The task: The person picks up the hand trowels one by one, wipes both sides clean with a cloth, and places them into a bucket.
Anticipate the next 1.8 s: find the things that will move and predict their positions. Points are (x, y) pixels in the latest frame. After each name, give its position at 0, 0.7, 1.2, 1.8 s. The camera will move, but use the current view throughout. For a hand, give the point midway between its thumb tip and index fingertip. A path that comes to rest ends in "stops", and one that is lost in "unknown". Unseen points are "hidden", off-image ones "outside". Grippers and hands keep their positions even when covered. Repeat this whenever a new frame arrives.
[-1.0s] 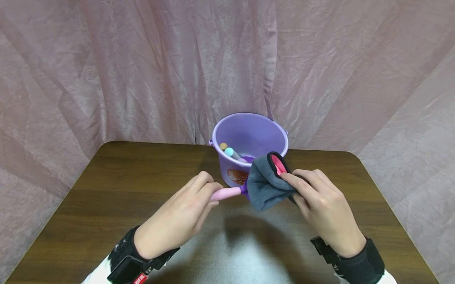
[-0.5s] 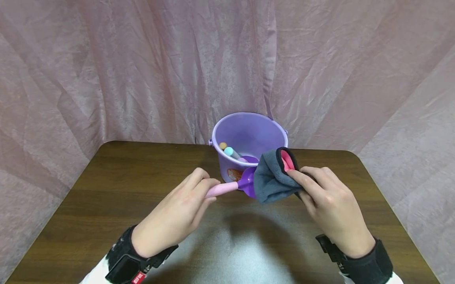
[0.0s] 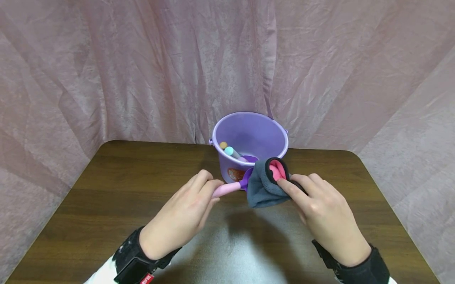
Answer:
purple trowel with pink handle: (241, 185) (223, 189) (220, 190) (232, 192)
gray and pink cloth: (269, 184) (250, 192) (250, 192) (261, 187)
right hand: (286, 183) (267, 195) (266, 195) (281, 185)

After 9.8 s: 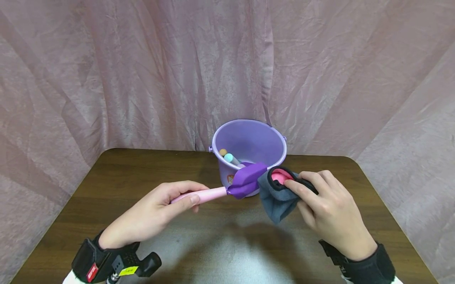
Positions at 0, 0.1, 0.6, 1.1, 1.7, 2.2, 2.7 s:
purple trowel with pink handle: (227, 191) (226, 189) (231, 189) (239, 190) (238, 187) (232, 182) (225, 182)
gray and pink cloth: (279, 193) (280, 192) (279, 193) (270, 201) (255, 209) (261, 204) (272, 198)
left hand: (203, 196) (203, 196) (212, 197) (220, 199) (218, 195) (209, 193) (201, 192)
right hand: (292, 186) (292, 186) (290, 190) (280, 196) (271, 202) (273, 198) (283, 192)

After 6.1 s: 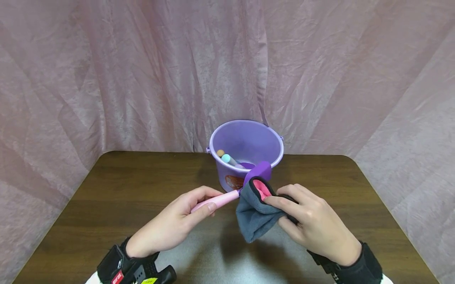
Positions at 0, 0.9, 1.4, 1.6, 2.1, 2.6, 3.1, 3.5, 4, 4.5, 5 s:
purple trowel with pink handle: (237, 193) (235, 201) (228, 201) (229, 199) (231, 198) (236, 198) (238, 196) (234, 194) (233, 192) (230, 189) (225, 190)
gray and pink cloth: (258, 209) (267, 204) (279, 191) (281, 189) (280, 190) (267, 201) (260, 207) (255, 210) (253, 208) (266, 200) (273, 194)
left hand: (220, 201) (217, 207) (210, 206) (210, 204) (211, 203) (217, 204) (219, 203) (217, 200) (215, 197) (207, 196) (202, 196)
right hand: (273, 204) (281, 196) (292, 189) (294, 187) (291, 190) (279, 198) (273, 201) (272, 203) (271, 200) (280, 193) (284, 188)

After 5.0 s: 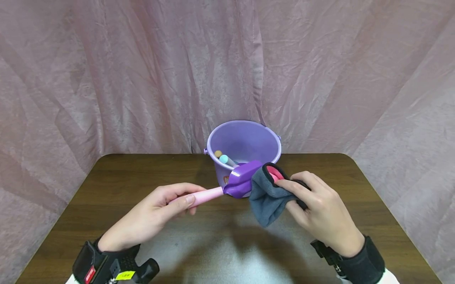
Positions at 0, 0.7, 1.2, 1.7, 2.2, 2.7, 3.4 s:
purple trowel with pink handle: (223, 191) (222, 192) (225, 195) (225, 197) (224, 201) (208, 204) (189, 192)
gray and pink cloth: (271, 194) (275, 188) (274, 187) (262, 198) (247, 214) (244, 223) (248, 219)
left hand: (199, 198) (199, 199) (205, 201) (207, 204) (207, 208) (194, 208) (177, 198)
right hand: (282, 187) (287, 185) (286, 185) (274, 195) (262, 209) (257, 216) (259, 213)

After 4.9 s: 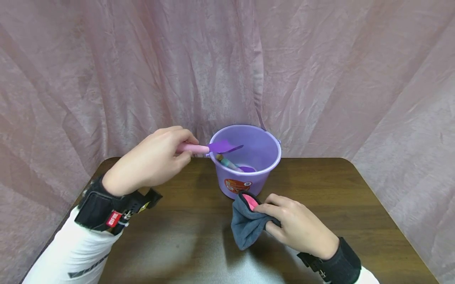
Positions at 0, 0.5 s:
purple trowel with pink handle: (209, 149) (227, 148)
left hand: (191, 150) (218, 147)

